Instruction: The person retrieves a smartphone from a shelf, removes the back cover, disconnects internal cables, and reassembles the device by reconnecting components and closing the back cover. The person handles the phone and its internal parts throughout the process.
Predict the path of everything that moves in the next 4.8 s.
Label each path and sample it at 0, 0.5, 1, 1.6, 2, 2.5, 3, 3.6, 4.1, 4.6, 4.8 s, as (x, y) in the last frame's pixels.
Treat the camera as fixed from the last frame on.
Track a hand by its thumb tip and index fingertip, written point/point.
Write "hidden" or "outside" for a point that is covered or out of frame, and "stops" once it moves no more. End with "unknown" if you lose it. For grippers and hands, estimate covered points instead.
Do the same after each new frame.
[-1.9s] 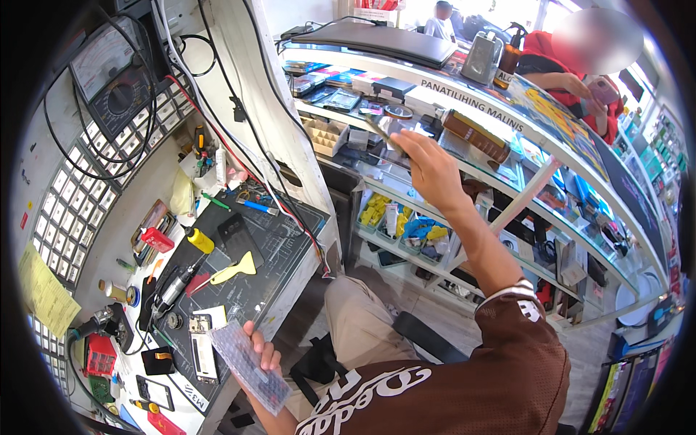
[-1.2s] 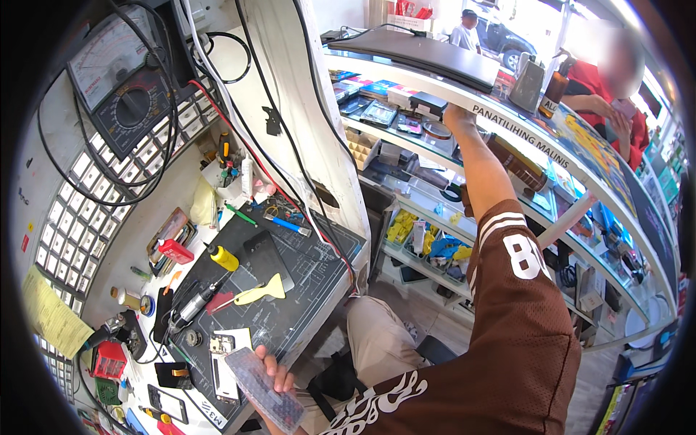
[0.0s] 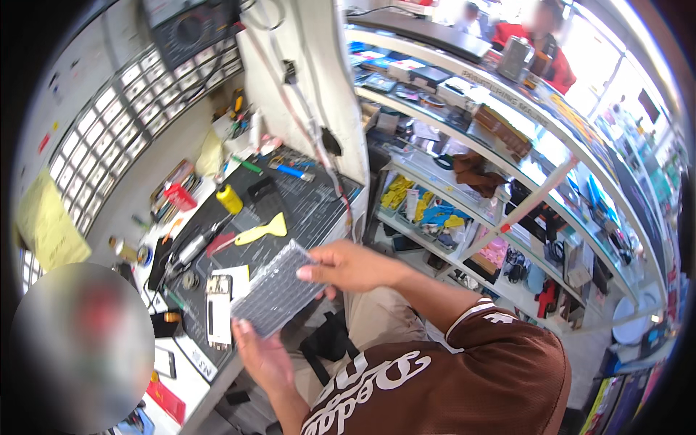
replacement phone screen with orange flex cable: (272, 294) (283, 282) (246, 320) (255, 343) (250, 344) (253, 332) (256, 283) (259, 284) (254, 296) (264, 291) (265, 288)
bubble wrap sleeve: (276, 289) (282, 257) (278, 217) stops
left hand: (239, 324)/(236, 302) (269, 328)/(273, 315) (228, 351)/(227, 334) (196, 375)/(209, 320) (192, 357)/(219, 306) (209, 321)/(241, 287) (295, 352)/(273, 332) (296, 351)/(291, 338) (301, 352)/(298, 341) (313, 345)/(306, 338) (315, 345)/(307, 338)
right hand: (299, 273)/(301, 282) (268, 226)/(272, 221) (317, 143)/(330, 133) (296, 326)/(277, 326) (312, 340)/(286, 316) (286, 302)/(256, 350) (294, 300)/(264, 304) (288, 305)/(261, 287) (286, 308)/(263, 308) (296, 290)/(262, 311) (299, 284)/(257, 309)

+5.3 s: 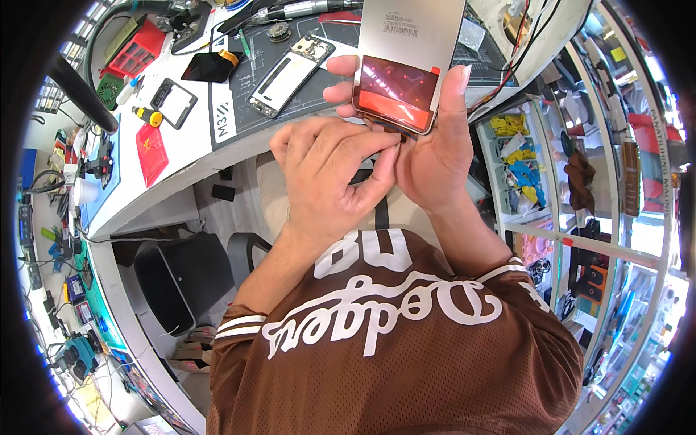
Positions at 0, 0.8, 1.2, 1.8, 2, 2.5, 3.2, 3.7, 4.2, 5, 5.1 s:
replacement phone screen with orange flex cable: (407, 41) (403, 36) (399, 34) (407, 33) (409, 32) (409, 36) (419, 33) (356, 46) (259, 76) (223, 107) (224, 103)
left hand: (382, 152)/(389, 141) (383, 148)/(386, 134) (382, 142)/(384, 128) (392, 144)/(386, 132) (391, 148)/(391, 133) (389, 150)/(392, 136) (389, 146)/(393, 129) (273, 50)/(329, 44) (245, 47)/(294, 16) (211, 87)/(240, 48) (226, 83)/(251, 46)
right hand: (476, 68)/(360, 53) (475, 59)/(353, 47) (476, 56)/(352, 37) (483, 60)/(359, 35) (484, 57)/(360, 33) (484, 62)/(365, 40) (496, 60)/(368, 32) (433, 42)/(339, 52) (375, 74)/(328, 108) (313, 111)/(307, 122) (313, 104)/(308, 116)

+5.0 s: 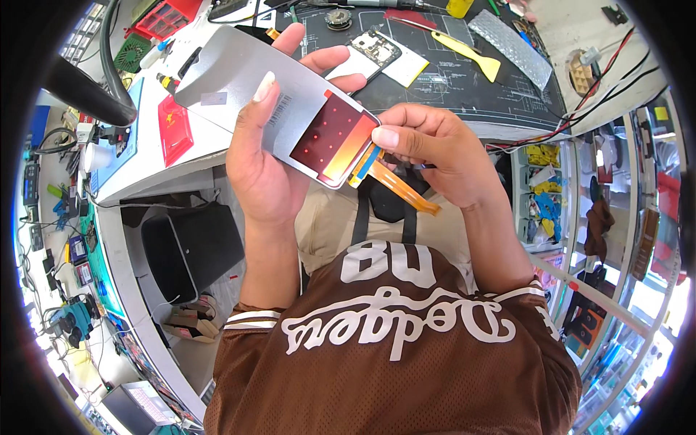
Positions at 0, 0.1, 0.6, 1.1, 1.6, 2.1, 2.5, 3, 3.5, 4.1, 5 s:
replacement phone screen with orange flex cable: (274, 107) (276, 101) (278, 119) (292, 133) (312, 142) (316, 162) (318, 145) (313, 154) (320, 158) (326, 150) (319, 142)
thin black tape strip: hidden hidden hidden hidden hidden (428, 108) (430, 110) hidden hidden hidden (474, 106)
left hand: (264, 83)/(300, 34) (285, 82)/(314, 34) (313, 100)/(323, 67) (339, 109)/(334, 62) (349, 126)/(345, 72) (380, 155)/(327, 71) (353, 139)/(346, 73) (363, 144)/(335, 68) (368, 158)/(348, 77) (367, 148)/(360, 77) (344, 134)/(341, 73)
right hand: (380, 131)/(366, 138) (381, 124)/(369, 131) (451, 116)/(454, 89) (443, 148)/(443, 128) (439, 141)/(448, 129) (443, 134)/(443, 121) (448, 136)/(445, 126) (456, 143)/(463, 125) (459, 142)/(458, 130) (463, 147)/(461, 135) (516, 118)/(510, 112)

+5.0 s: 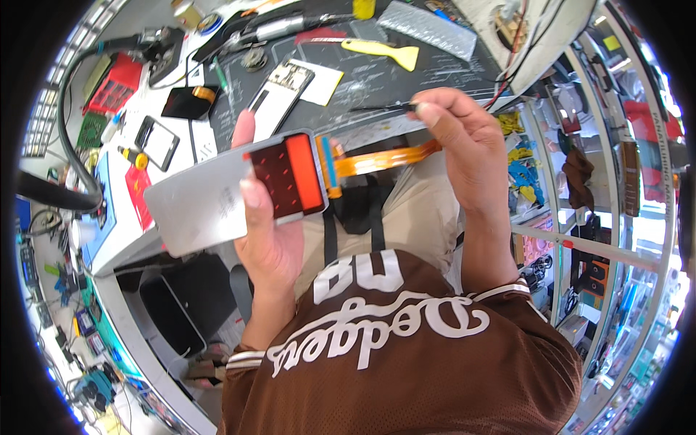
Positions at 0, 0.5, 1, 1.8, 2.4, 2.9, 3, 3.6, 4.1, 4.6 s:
replacement phone screen with orange flex cable: (237, 194) (212, 204) (233, 185) (214, 184) (297, 165) (424, 103) (452, 97) (473, 81) (455, 40) (503, 87)
opened smartphone chassis: (276, 101) (276, 101) (276, 101) (276, 101) (276, 101) (276, 101) (279, 93) (265, 85) (244, 100) (222, 107)
left hand: (242, 186)/(250, 122) (207, 195)/(205, 146) (216, 176)/(251, 128) (220, 170)/(254, 120) (275, 157)/(294, 149) (300, 104)/(258, 75) (300, 106)/(262, 73) (267, 75)/(259, 49) (190, 104)/(240, 49) (170, 120)/(215, 48)
right hand: (429, 104)/(422, 100) (440, 112)/(433, 99) (435, 111)/(418, 99) (342, 122)/(328, 111) (356, 147)/(305, 169) (468, 107)/(402, 101) (493, 106)/(431, 87) (513, 86)/(451, 55) (491, 48)/(429, 10) (510, 122)/(483, 52)

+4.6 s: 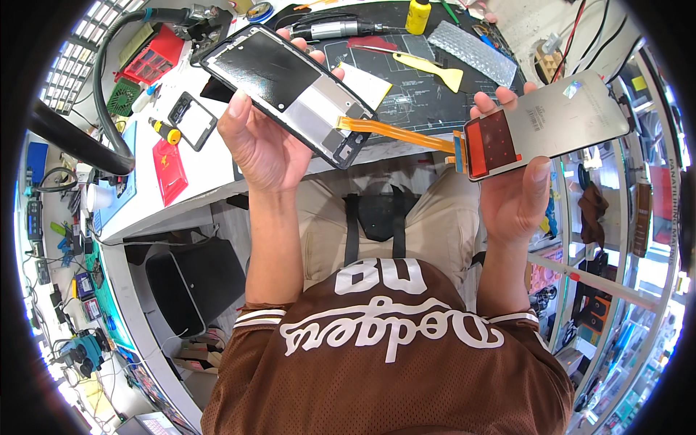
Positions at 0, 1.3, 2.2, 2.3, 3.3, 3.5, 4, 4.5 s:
replacement phone screen with orange flex cable: (544, 125) (437, 60) (395, 63) (398, 63) (304, 107) (300, 109) (284, 127) (305, 154)
opened smartphone chassis: (290, 96) (314, 112) (296, 123) (295, 124) (265, 134) (258, 135) (230, 159) (262, 177)
left hand: (229, 98)/(280, 37) (305, 124)/(291, 52) (297, 129)/(279, 60) (295, 132)/(278, 62) (315, 152)/(280, 73) (315, 156)/(278, 68) (263, 160)/(274, 69) (280, 178)/(307, 86)
right hand: (547, 158)/(528, 88) (415, 116)/(429, 37) (393, 112)/(397, 36) (397, 110)/(399, 33) (365, 170)/(337, 95) (360, 175)/(331, 98) (366, 195)/(317, 126) (343, 258)/(298, 152)

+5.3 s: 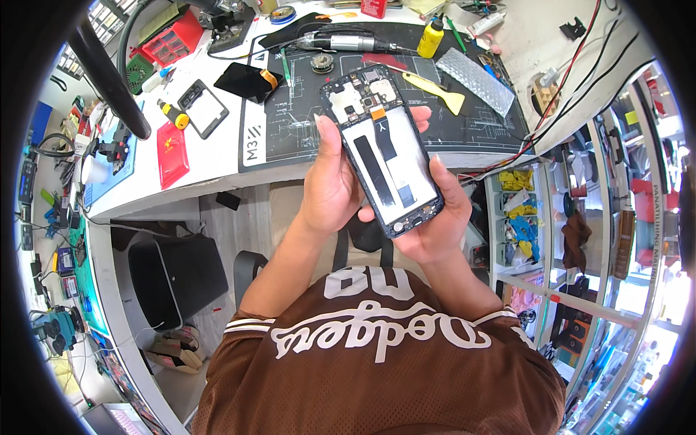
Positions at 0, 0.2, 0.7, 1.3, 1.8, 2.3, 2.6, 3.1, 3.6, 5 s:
replacement phone screen with orange flex cable: (384, 159) (373, 157) (361, 151) (363, 148) (363, 146) (368, 144) (366, 120) (362, 144) (378, 165) (396, 207)
opened smartphone chassis: (382, 150) (370, 148) (351, 137) (358, 134) (360, 132) (367, 130) (372, 116) (358, 130) (374, 144) (395, 193)
left hand: (306, 113)/(407, 102) (288, 118)/(409, 110) (291, 119)/(376, 94) (322, 131)/(376, 99) (327, 131)/(373, 99) (344, 136)/(381, 100) (371, 153)/(357, 91) (324, 135)/(364, 95) (345, 150)/(384, 113) (349, 155)/(416, 156)
right hand: (449, 156)/(393, 136) (445, 153)/(390, 146) (377, 145)/(381, 109) (381, 141)/(387, 119) (384, 135)/(396, 118) (380, 130)/(395, 110) (385, 123)/(389, 107) (376, 137)/(390, 123) (381, 151)/(393, 140) (419, 183)/(418, 160)

